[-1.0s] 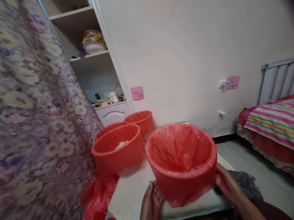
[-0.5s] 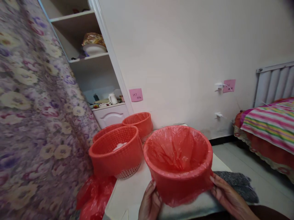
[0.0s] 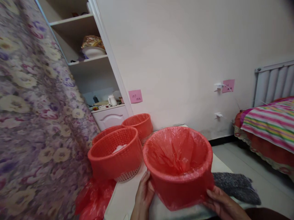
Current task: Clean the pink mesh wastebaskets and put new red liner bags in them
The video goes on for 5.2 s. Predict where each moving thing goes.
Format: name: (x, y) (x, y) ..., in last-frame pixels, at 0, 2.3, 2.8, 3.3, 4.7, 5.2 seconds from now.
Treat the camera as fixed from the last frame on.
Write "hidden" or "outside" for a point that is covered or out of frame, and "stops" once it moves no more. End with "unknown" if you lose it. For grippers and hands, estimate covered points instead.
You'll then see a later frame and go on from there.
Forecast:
pink mesh wastebasket: (178, 167) hidden (176, 169) (177, 167) (178, 170) (168, 172)
red plastic liner bag: (178, 163) hidden (177, 163) (177, 162) (179, 165) (168, 167)

